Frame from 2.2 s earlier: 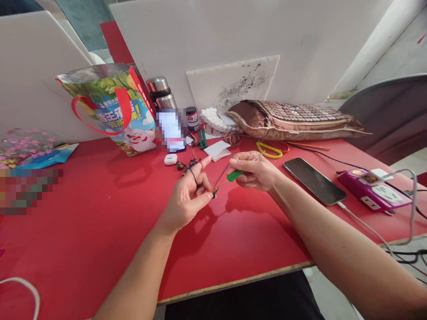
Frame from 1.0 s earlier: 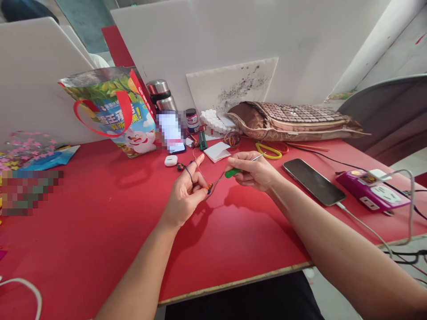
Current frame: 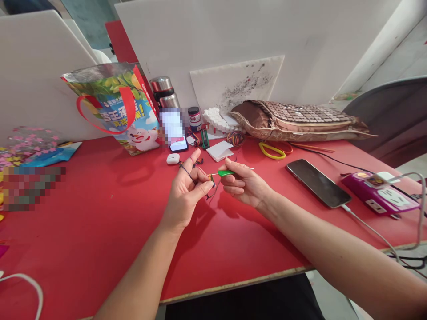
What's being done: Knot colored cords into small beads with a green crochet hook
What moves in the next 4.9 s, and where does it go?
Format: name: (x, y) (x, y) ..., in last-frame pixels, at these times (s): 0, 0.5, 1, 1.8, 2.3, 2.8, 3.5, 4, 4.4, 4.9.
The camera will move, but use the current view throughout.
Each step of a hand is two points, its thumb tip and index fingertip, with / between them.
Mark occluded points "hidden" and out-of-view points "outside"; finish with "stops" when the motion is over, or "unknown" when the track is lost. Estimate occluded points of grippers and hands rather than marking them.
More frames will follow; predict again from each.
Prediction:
green crochet hook: (227, 173) (231, 172) (237, 174) (240, 175) (240, 175) (228, 179) (214, 191) (216, 195) (227, 191) (230, 179)
dark cord with colored knots: (211, 180) (214, 182) (219, 193) (218, 196) (217, 195) (206, 184) (200, 176) (201, 177) (200, 178) (206, 184)
left hand: (214, 180)/(201, 149) (216, 183)/(209, 152) (220, 193)/(218, 156) (219, 195)/(222, 161) (218, 194)/(221, 162) (209, 182)/(200, 158) (205, 173)/(189, 149) (203, 174)/(195, 144) (203, 177)/(198, 145) (209, 189)/(216, 180)
right hand: (220, 157)/(221, 171) (223, 153)/(224, 171) (227, 156)/(230, 174) (232, 158)/(234, 176) (231, 157)/(234, 173) (222, 163)/(226, 184) (205, 192)/(198, 184) (208, 192)/(204, 192) (213, 187)/(210, 192) (221, 173)/(230, 185)

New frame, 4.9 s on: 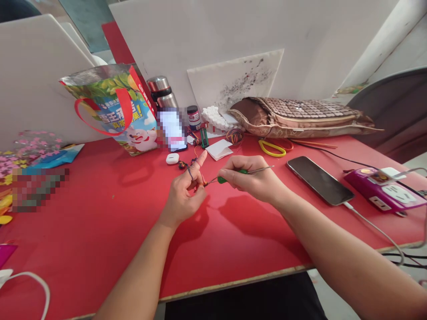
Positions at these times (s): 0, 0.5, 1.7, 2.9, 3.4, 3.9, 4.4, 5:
green crochet hook: (227, 178) (225, 177) (222, 171) (216, 172) (217, 173) (218, 179) (217, 169) (216, 169)
dark cord with colored knots: (204, 183) (197, 183) (207, 174) (207, 177) (205, 176) (206, 180) (206, 174) (206, 176)
left hand: (207, 188)/(213, 180) (196, 180)/(195, 150) (208, 174)/(201, 156) (208, 176)/(193, 149) (206, 174)/(195, 152) (209, 175)/(194, 152) stops
right hand: (217, 173)/(227, 184) (218, 169)/(224, 180) (221, 160)/(219, 168) (216, 165)/(217, 172) (218, 164)/(218, 171) (217, 177)/(217, 180) (218, 166)/(217, 168) (218, 164)/(216, 168)

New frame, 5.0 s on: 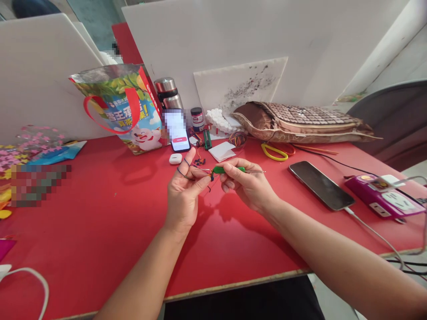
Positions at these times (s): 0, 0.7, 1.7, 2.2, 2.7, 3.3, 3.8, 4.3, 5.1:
green crochet hook: (222, 170) (224, 169) (220, 174) (219, 171) (227, 180) (224, 179) (221, 173) (229, 171) (241, 174)
dark cord with colored knots: (211, 176) (212, 174) (211, 177) (210, 173) (210, 175) (210, 175) (208, 175) (205, 176) (211, 188)
left hand: (212, 175)/(198, 150) (213, 175)/(201, 152) (213, 173)/(201, 154) (212, 171)/(196, 148) (213, 171)/(184, 146) (214, 174)/(190, 149) (210, 175)/(191, 148) (209, 177)/(192, 147) (213, 189)/(211, 160)
right hand: (224, 165)/(222, 169) (226, 163)/(222, 168) (220, 168)/(216, 171) (222, 165)/(215, 166) (216, 177)/(205, 174) (215, 180)/(206, 170) (223, 171)/(216, 166) (229, 164)/(222, 165) (240, 160)/(233, 169)

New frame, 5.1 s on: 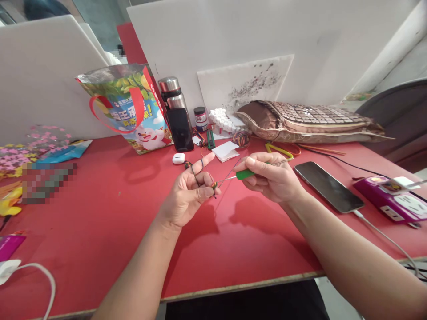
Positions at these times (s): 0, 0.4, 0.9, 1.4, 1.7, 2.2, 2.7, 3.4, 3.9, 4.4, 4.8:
green crochet hook: (246, 174) (247, 175) (237, 172) (229, 172) (228, 171) (230, 169) (233, 168) (228, 170) (233, 178) stops
dark cord with colored knots: (215, 188) (215, 190) (215, 177) (212, 175) (211, 174) (209, 173) (218, 173) (213, 173) (215, 180) (216, 173) (215, 172)
left hand: (218, 189)/(215, 159) (218, 191)/(217, 162) (220, 178)/(203, 146) (214, 172)/(201, 147) (214, 172)/(199, 151) (209, 170)/(197, 151) (220, 173)/(203, 155) (213, 170)/(194, 156) (217, 175)/(196, 153) stops
right hand: (245, 160)/(238, 169) (246, 160)/(238, 171) (235, 158)/(227, 167) (229, 165)/(224, 168) (230, 164)/(224, 166) (227, 168)/(223, 166) (231, 163)/(225, 163) (225, 165)/(220, 166) (219, 180)/(212, 171) (224, 177)/(213, 169) (224, 175)/(212, 171)

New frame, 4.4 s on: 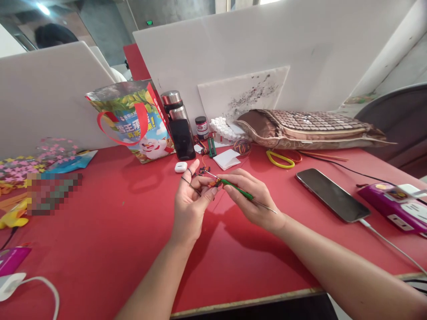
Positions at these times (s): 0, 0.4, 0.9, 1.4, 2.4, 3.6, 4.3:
green crochet hook: (237, 189) (236, 188) (235, 191) (232, 193) (223, 181) (245, 177) (248, 176)
dark cord with colored knots: (218, 183) (217, 182) (217, 183) (214, 186) (212, 184) (224, 196) (221, 195)
left hand: (220, 186)/(199, 161) (218, 183)/(201, 164) (217, 183)/(202, 164) (216, 184)/(200, 161) (214, 184)/(201, 164) (225, 195)/(219, 170) (222, 193)/(216, 164)
right hand: (226, 187)/(215, 180) (226, 185)/(215, 182) (225, 188)/(213, 184) (229, 192)/(216, 185) (228, 176)/(217, 176) (237, 166)/(236, 180) (241, 163)/(238, 179)

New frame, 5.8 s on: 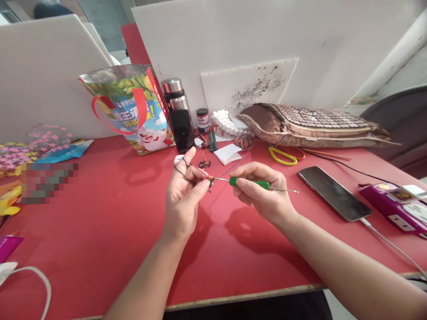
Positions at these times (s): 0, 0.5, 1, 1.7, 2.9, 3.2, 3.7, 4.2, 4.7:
green crochet hook: (249, 183) (239, 199) (246, 187) (242, 193) (252, 188) (251, 188) (253, 186) (251, 185) (249, 186)
left hand: (210, 177)/(197, 150) (214, 176)/(197, 150) (216, 180)/(196, 147) (217, 177)/(187, 142) (221, 181)/(191, 139) (220, 180)/(180, 137) (212, 178)/(199, 149) (209, 175)/(193, 149) (208, 173)/(189, 145)
right hand: (235, 179)/(233, 177) (228, 196)/(214, 188) (233, 180)/(231, 199) (229, 185)/(222, 193) (243, 182)/(227, 187) (242, 181)/(225, 183) (243, 179)/(228, 181) (241, 178)/(228, 179) (238, 178)/(225, 177)

